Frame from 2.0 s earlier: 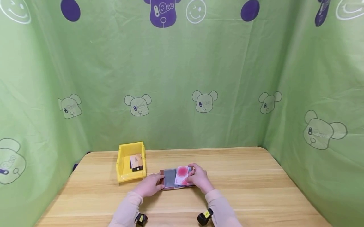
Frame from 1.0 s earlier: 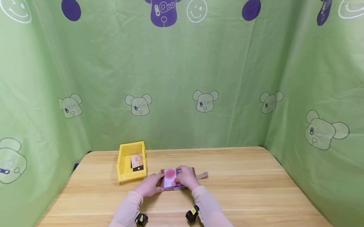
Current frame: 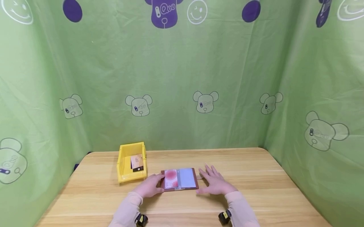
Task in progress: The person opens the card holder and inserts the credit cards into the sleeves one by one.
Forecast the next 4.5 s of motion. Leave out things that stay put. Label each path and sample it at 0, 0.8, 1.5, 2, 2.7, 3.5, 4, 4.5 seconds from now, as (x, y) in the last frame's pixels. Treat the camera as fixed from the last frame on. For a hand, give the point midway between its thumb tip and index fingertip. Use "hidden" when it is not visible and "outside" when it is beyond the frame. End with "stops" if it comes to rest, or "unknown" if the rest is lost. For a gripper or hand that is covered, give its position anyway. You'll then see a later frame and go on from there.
light orange card: (136, 161) (136, 161) (136, 161) (138, 161) (138, 162) (137, 159) (133, 148) (153, 155)
left hand: (174, 181) (167, 164) (144, 147) (145, 149) (145, 156) (141, 152) (138, 143) (157, 149)

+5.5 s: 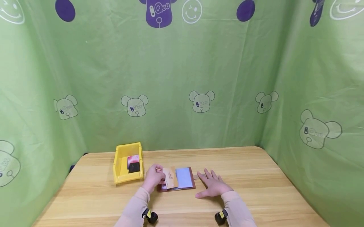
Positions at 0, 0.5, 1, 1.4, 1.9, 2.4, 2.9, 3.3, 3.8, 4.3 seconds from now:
light orange card: (170, 177) (169, 178) (172, 178) (176, 177) (181, 177) (183, 178) (183, 177) (183, 175) (181, 175) (169, 178)
left hand: (174, 172) (171, 172) (174, 173) (179, 172) (184, 172) (184, 170) (189, 174) (195, 174) (193, 173) (175, 174)

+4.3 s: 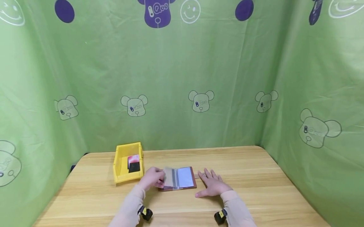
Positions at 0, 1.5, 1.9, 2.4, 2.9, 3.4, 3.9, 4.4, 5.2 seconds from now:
black card: (134, 167) (134, 167) (135, 166) (135, 164) (132, 154) (148, 154) (167, 168) (175, 173) (180, 177)
left hand: (175, 174) (143, 155) (142, 157) (141, 159) (137, 150) (152, 150) (171, 162) (179, 167) (184, 170)

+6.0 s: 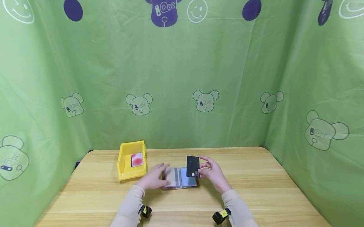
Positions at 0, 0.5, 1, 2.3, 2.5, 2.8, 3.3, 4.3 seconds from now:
black card: (193, 166) (193, 166) (189, 173) (180, 177) (177, 177) stops
right hand: (207, 163) (208, 162) (204, 168) (193, 172) (191, 172) (190, 173) (189, 173) (210, 180)

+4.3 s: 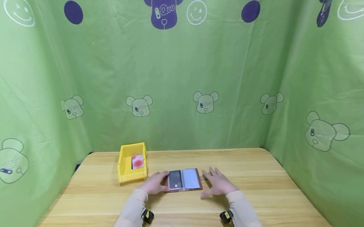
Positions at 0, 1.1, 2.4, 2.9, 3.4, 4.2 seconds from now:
pink and white card: (137, 161) (137, 161) (138, 161) (138, 162) (137, 156) (148, 152)
left hand: (179, 180) (157, 152) (145, 150) (146, 157) (143, 153) (152, 149)

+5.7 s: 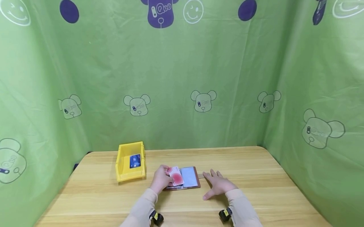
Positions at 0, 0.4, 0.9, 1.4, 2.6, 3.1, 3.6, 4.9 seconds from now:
pink and white card: (176, 176) (178, 177) (178, 177) (177, 174) (186, 177) (189, 177) (189, 177) hidden
left hand: (181, 174) (183, 174) (184, 174) (182, 171) (191, 174) (193, 173) (193, 173) (204, 176)

